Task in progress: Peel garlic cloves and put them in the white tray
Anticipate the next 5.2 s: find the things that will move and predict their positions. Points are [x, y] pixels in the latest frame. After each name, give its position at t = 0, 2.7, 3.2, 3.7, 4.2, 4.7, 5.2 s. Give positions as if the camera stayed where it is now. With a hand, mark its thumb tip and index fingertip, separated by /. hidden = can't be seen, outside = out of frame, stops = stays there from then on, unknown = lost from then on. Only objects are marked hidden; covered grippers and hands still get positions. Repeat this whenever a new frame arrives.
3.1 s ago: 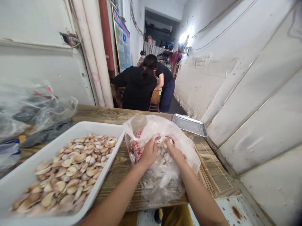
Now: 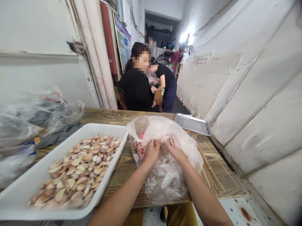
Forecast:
garlic clove cluster: [161, 142] [166, 149] hidden hidden hidden hidden hidden
right hand: [165, 140]/[164, 137] [161, 140]/[159, 145] [110, 125]/[106, 128] [161, 145]/[162, 138] [168, 138]/[165, 142] [171, 138]/[169, 141] [167, 140]/[165, 142]

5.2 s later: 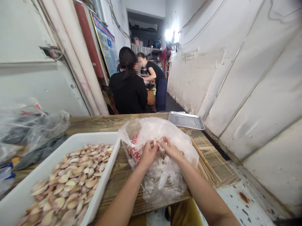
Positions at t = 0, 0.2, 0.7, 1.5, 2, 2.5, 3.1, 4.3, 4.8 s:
white garlic bulb: [157, 143] [157, 146] [157, 147] [156, 146] [151, 149] [153, 144] [159, 146] stops
left hand: [159, 143]/[157, 142] [156, 141]/[156, 144] [157, 143]/[157, 148] [158, 143]/[157, 145] [153, 145]/[154, 142] [155, 145]/[156, 139] [158, 142]/[160, 148] stops
right hand: [161, 140]/[159, 143] [158, 141]/[158, 146] [160, 143]/[157, 148] [159, 144]/[157, 149] [164, 138]/[161, 143] [165, 140]/[162, 140] [161, 141]/[160, 146] [161, 141]/[158, 145] [159, 147]/[157, 146]

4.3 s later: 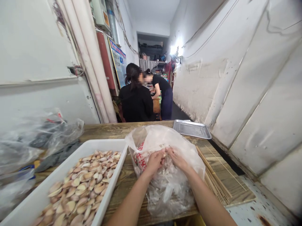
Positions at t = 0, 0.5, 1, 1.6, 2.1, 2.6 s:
white garlic bulb: [165, 153] [164, 154] [159, 155] [164, 153] stops
left hand: [165, 149]/[164, 158] [164, 150]/[166, 157] [159, 148]/[162, 151] [166, 153]/[165, 150] [166, 152]/[165, 152] unknown
right hand: [166, 149]/[163, 153] [164, 155]/[163, 154] [166, 150]/[165, 148] [168, 149]/[165, 143] [165, 157]/[160, 145] [166, 149]/[164, 156]

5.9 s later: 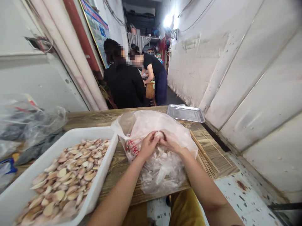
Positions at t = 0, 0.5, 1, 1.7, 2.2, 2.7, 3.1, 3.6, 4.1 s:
left hand: [158, 137]/[158, 132] [155, 136]/[158, 133] [153, 135]/[156, 132] [161, 138]/[158, 132] [158, 135]/[156, 133] [156, 134]/[156, 135] [153, 134]/[156, 136] [154, 135]/[157, 139] [156, 141]/[156, 130]
right hand: [158, 139]/[157, 134] [158, 136]/[157, 135] [163, 131]/[164, 137] [161, 132]/[162, 138] [160, 132]/[159, 139] [158, 134]/[159, 137] [156, 138]/[156, 135] [156, 139]/[155, 138] [159, 133]/[159, 138]

